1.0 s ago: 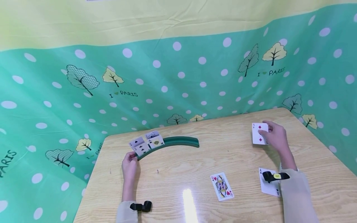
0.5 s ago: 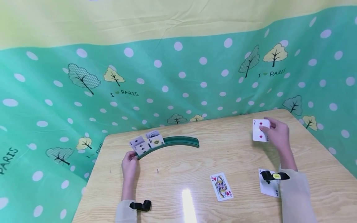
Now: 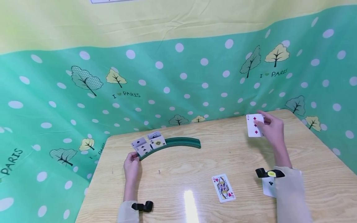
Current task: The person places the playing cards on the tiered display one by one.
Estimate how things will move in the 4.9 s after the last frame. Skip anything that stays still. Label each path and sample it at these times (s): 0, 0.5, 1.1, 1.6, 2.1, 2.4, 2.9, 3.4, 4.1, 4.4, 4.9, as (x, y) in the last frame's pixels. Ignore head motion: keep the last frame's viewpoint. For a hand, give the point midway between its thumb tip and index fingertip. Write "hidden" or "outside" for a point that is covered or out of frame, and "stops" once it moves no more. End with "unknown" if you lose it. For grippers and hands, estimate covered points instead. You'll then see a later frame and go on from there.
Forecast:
three of diamonds playing card: (255, 125) (241, 125) (225, 124) (212, 124) (203, 125) (198, 127) (192, 129) (183, 132) (173, 135) stops
right hand: (257, 115) (244, 116) (229, 118) (215, 119) (204, 120) (199, 123) (192, 125) (182, 128) (171, 131) stops

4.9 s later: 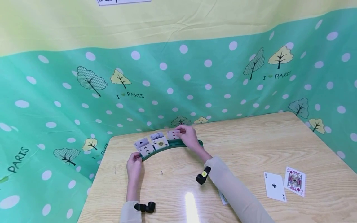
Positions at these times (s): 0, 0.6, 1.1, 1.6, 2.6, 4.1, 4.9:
queen of hearts playing card: (223, 197) (223, 197) (223, 197) (223, 197) (229, 188) (208, 140) (199, 138)
right hand: (172, 132) (178, 132) (198, 142) (211, 156) (221, 181) (204, 132) (196, 129)

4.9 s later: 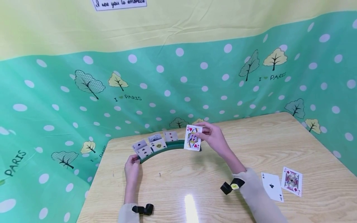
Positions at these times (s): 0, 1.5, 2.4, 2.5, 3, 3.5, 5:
queen of hearts playing card: (193, 138) (181, 135) (178, 139) (178, 140) (177, 141) stops
right hand: (193, 130) (185, 129) (180, 135) (179, 136) (179, 137) (178, 138) (183, 138)

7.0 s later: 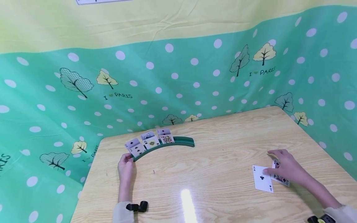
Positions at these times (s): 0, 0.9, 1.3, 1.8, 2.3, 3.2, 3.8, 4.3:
ace of clubs playing card: (262, 178) (261, 174) (249, 160) (232, 142) (213, 128) (197, 126) (190, 128) (187, 129)
right hand: (266, 163) (264, 169) (254, 156) (237, 136) (218, 122) (199, 118) (193, 121) (189, 123)

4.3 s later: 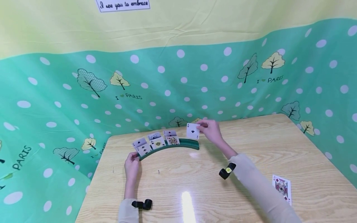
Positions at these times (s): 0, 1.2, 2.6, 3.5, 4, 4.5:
ace of clubs playing card: (193, 131) (188, 133) stops
right hand: (195, 126) (189, 127) (210, 139) (256, 160) (271, 177) (272, 177)

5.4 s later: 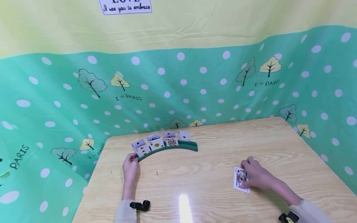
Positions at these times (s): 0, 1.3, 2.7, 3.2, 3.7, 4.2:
jack of diamonds playing card: (242, 180) (223, 144) (209, 138) (202, 139) (196, 140) (193, 141)
right hand: (240, 181) (226, 142) (215, 136) (208, 137) (202, 138) (198, 139)

